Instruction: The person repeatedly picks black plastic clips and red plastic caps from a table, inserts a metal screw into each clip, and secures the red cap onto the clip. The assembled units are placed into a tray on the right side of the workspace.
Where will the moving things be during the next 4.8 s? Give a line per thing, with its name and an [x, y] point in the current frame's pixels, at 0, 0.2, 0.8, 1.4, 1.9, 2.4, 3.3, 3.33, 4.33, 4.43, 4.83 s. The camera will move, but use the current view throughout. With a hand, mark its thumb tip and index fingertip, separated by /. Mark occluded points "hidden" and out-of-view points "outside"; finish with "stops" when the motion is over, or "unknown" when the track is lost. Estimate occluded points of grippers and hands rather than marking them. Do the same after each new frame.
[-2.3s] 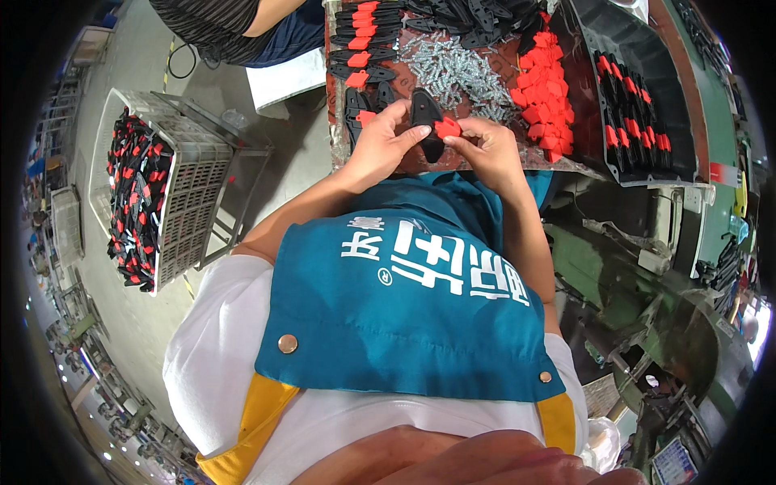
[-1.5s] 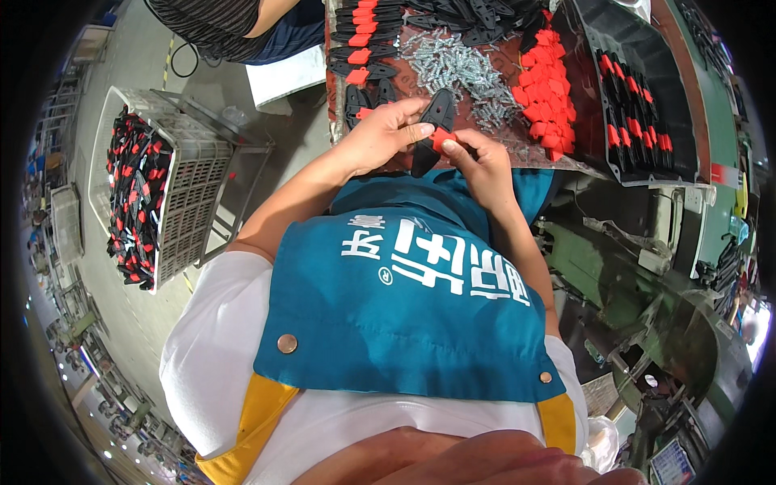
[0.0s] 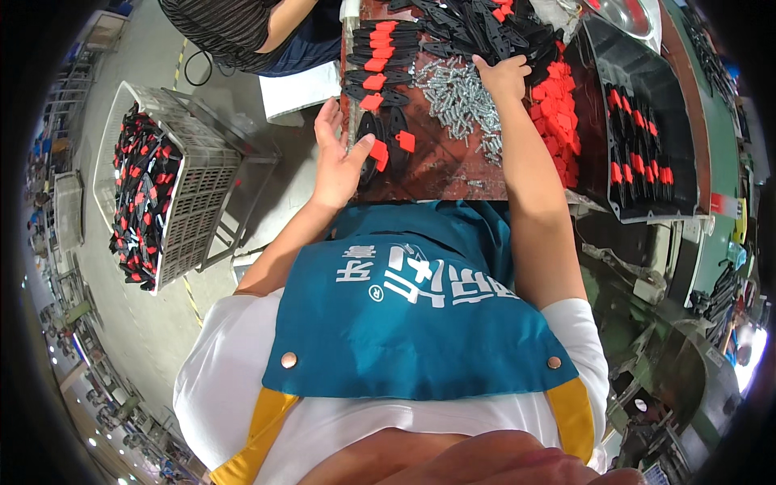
black plastic clip: hidden [513, 53] [465, 156] [457, 154] [465, 125] [470, 137] [457, 125] [458, 127] [464, 134] [467, 136] [471, 142]
red plastic cap: hidden hidden hidden hidden hidden hidden [531, 129] [530, 128] [490, 145] [490, 148] [486, 155]
small metal screw: hidden hidden hidden hidden [495, 142] [479, 138] [470, 125] [470, 126] [474, 135] [475, 137] hidden
left hand: [370, 137]/[332, 100] [374, 136]/[344, 99] [435, 138]/[445, 135] [453, 170]/[440, 145] [459, 138]/[450, 120] [464, 135]/[466, 132] [452, 126]/[453, 121] [453, 128]/[455, 122] [461, 138]/[457, 122] [463, 143]/[459, 123] [459, 150]/[464, 118]
right hand: [480, 61]/[521, 64] [504, 64]/[520, 71] [474, 164]/[471, 153] [487, 147]/[487, 144] [496, 149]/[499, 143] [482, 143]/[483, 139] [536, 130]/[537, 125] [535, 131]/[537, 125] [492, 148]/[482, 149] [490, 151]/[481, 153] [487, 157]/[471, 153]

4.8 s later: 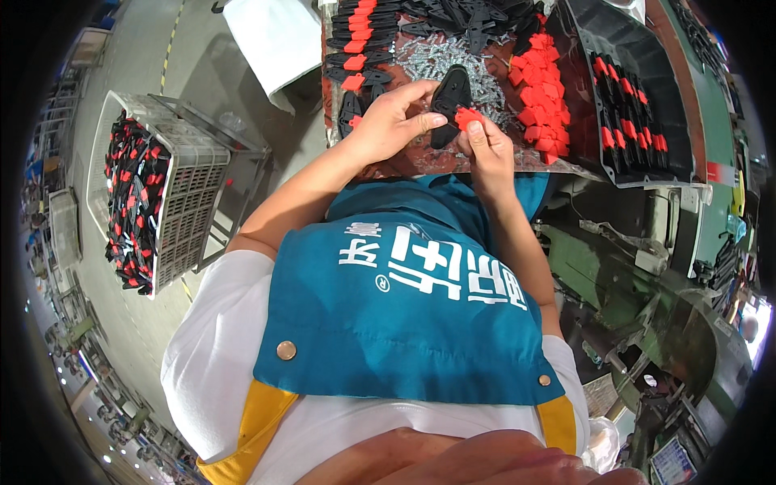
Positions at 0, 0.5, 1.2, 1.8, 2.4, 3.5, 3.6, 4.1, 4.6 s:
black plastic clip: [450, 105] [446, 107] [442, 114] [445, 118] [423, 116] [373, 96] stops
red plastic cap: [467, 118] [463, 121] [458, 127] [451, 124] [435, 120] [381, 105] stops
black plastic clip: hidden hidden hidden hidden hidden [481, 38] [476, 32] [410, 123] [408, 123]
left hand: [440, 119]/[443, 87] [443, 118]/[445, 90] [439, 125]/[441, 95] [446, 127]/[450, 104] [380, 112]/[371, 89] [355, 105]/[333, 73] [366, 102]/[364, 79] [404, 120]/[414, 107] [406, 122]/[413, 108]
right hand: [470, 125]/[454, 123] [466, 126]/[452, 122] [459, 130]/[448, 127] [455, 124]/[452, 124] [420, 134]/[443, 113] [481, 37]/[487, 39] [476, 47]/[482, 41] [511, 89]/[514, 86] [494, 75]/[499, 72]

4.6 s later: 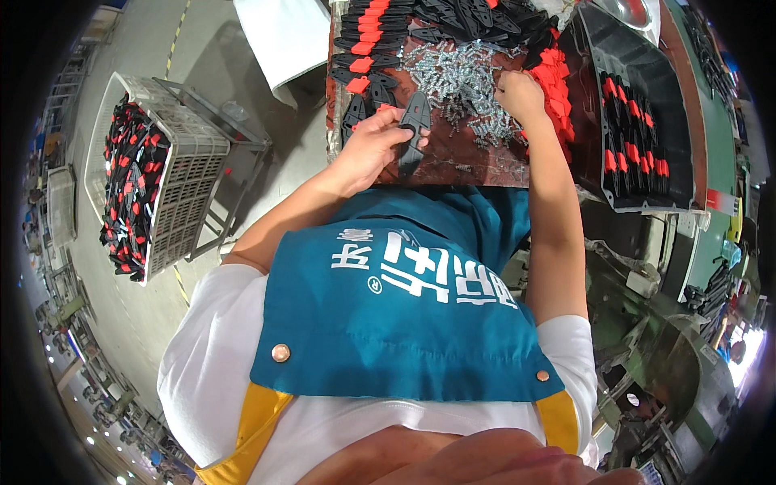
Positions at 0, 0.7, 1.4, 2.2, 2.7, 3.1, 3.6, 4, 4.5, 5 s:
black plastic clip: [412, 132] [429, 141] [430, 142] [425, 139] [429, 145] [431, 156] [426, 142] [414, 122] [375, 109] [375, 109]
red plastic cap: hidden hidden [531, 133] [485, 142] [458, 149] [452, 162] [440, 137] [426, 125] [384, 113] [384, 113]
small metal screw: [497, 90] [443, 134] [443, 142] [443, 134] [445, 140] hidden hidden hidden hidden hidden
left hand: [409, 131]/[418, 118] [426, 132]/[427, 121] [426, 136]/[426, 127] [422, 128]/[424, 119] [430, 139]/[429, 126] [431, 155]/[439, 134] [422, 128]/[431, 122] [354, 108]/[347, 85] [353, 136]/[346, 106] [352, 110]/[332, 73]
right hand: [502, 88]/[508, 85] [449, 139]/[450, 136] [532, 142]/[540, 133] [496, 143]/[491, 127] [459, 154]/[461, 138] [453, 162]/[458, 146] [432, 151]/[461, 126] [414, 137]/[444, 128] [405, 114]/[436, 115] [463, 36]/[483, 32]

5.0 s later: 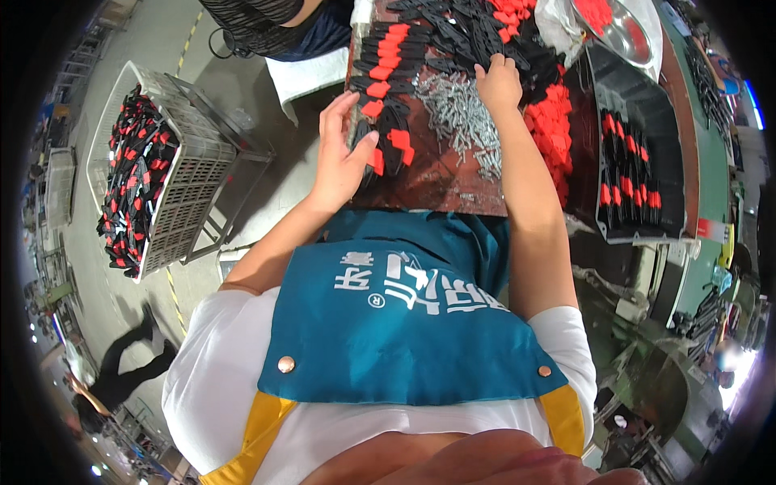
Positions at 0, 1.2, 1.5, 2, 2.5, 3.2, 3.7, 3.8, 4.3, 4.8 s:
black plastic clip: [490, 51] [429, 160] [433, 161] [442, 169] [446, 176] [443, 168] [443, 162] [444, 164] [451, 172] [451, 168]
red plastic cap: hidden hidden hidden hidden hidden [524, 150] [470, 166] [472, 168] [468, 177] [461, 168]
left hand: [371, 133]/[355, 95] [429, 158]/[434, 153] [432, 161]/[437, 156] [438, 164]/[444, 158] [445, 176]/[447, 168] [442, 165]/[445, 155] [440, 160]/[442, 147] [442, 164]/[443, 151] [447, 177]/[453, 157] [438, 163]/[449, 158]
right hand: [476, 67]/[496, 64] [481, 163]/[485, 159] [453, 159]/[470, 162] [455, 175]/[455, 167] [467, 174]/[465, 167] [522, 154]/[534, 142] [471, 171]/[465, 172] [473, 172]/[468, 174] [465, 181]/[461, 183] [448, 168]/[474, 157]

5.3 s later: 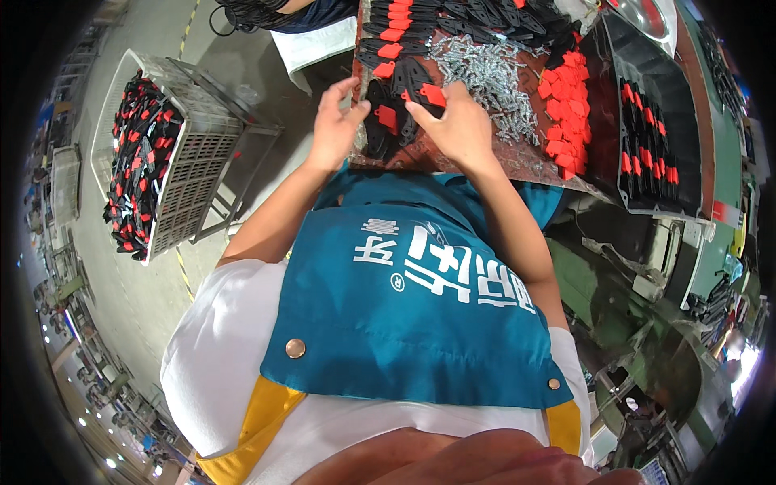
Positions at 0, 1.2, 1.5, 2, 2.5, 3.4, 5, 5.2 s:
black plastic clip: [416, 87] [398, 81] stops
red plastic cap: [433, 95] [407, 88] stops
black plastic clip: hidden [497, 32] [461, 112] [434, 112] [457, 126] [451, 122] [464, 124] [465, 129]
red plastic cap: hidden hidden hidden hidden hidden [558, 110] [475, 128] [471, 136]
small metal screw: hidden hidden hidden [486, 118] [466, 126] [465, 125] hidden hidden
left hand: [367, 104]/[356, 81] [382, 93]/[367, 62] [451, 112]/[456, 105] [427, 112]/[433, 99] [448, 122]/[451, 114] [448, 118]/[449, 111] [448, 121]/[452, 128] [404, 103]/[406, 86]
right hand: [414, 108]/[448, 101] [495, 42]/[511, 41] [473, 124]/[456, 129] [486, 120]/[492, 118] [473, 131]/[473, 129] [562, 117]/[568, 101] [452, 138]/[481, 117] [454, 140]/[476, 135]

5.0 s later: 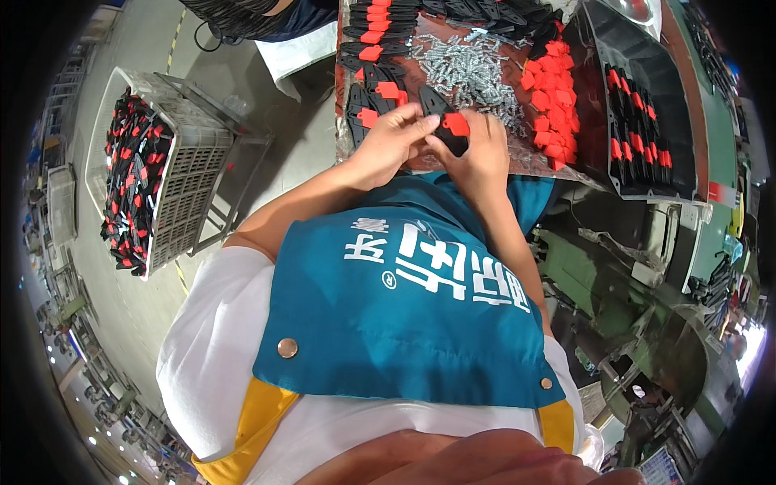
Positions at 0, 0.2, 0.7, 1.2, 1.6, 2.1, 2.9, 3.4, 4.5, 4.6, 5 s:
black plastic clip: [444, 120] [448, 126] [423, 136] [423, 136] [423, 136] [423, 136] [423, 136] [423, 136] [423, 136] [423, 136] hidden
red plastic cap: [456, 124] [455, 132] [433, 125] [433, 125] [433, 125] hidden hidden hidden hidden hidden hidden
black plastic clip: hidden hidden hidden outside [479, 40] [437, 138] [440, 122] [448, 125] [441, 112] [445, 116] [450, 133]
red plastic cap: hidden hidden hidden hidden hidden hidden hidden hidden [481, 124] [478, 125] [466, 142]
small metal screw: hidden hidden hidden hidden hidden hidden [522, 109] [458, 129] [459, 113] [460, 120] hidden
left hand: [430, 118]/[435, 125] [385, 104]/[386, 87] [389, 110]/[391, 97] [373, 102]/[378, 94] [421, 86]/[435, 87] [436, 130]/[446, 121] [435, 119]/[441, 111] [444, 123]/[443, 113] [438, 111]/[438, 100] [441, 114]/[440, 104] [445, 138]/[450, 120]
right hand: [435, 135]/[463, 112] [439, 137]/[461, 130] [468, 99]/[489, 94] [486, 12]/[485, 4] [498, 57]/[493, 55] [513, 130]/[518, 119] [516, 107]/[519, 104] [464, 136]/[464, 134] [481, 132]/[481, 117] [477, 133]/[478, 118] [462, 146]/[467, 135]

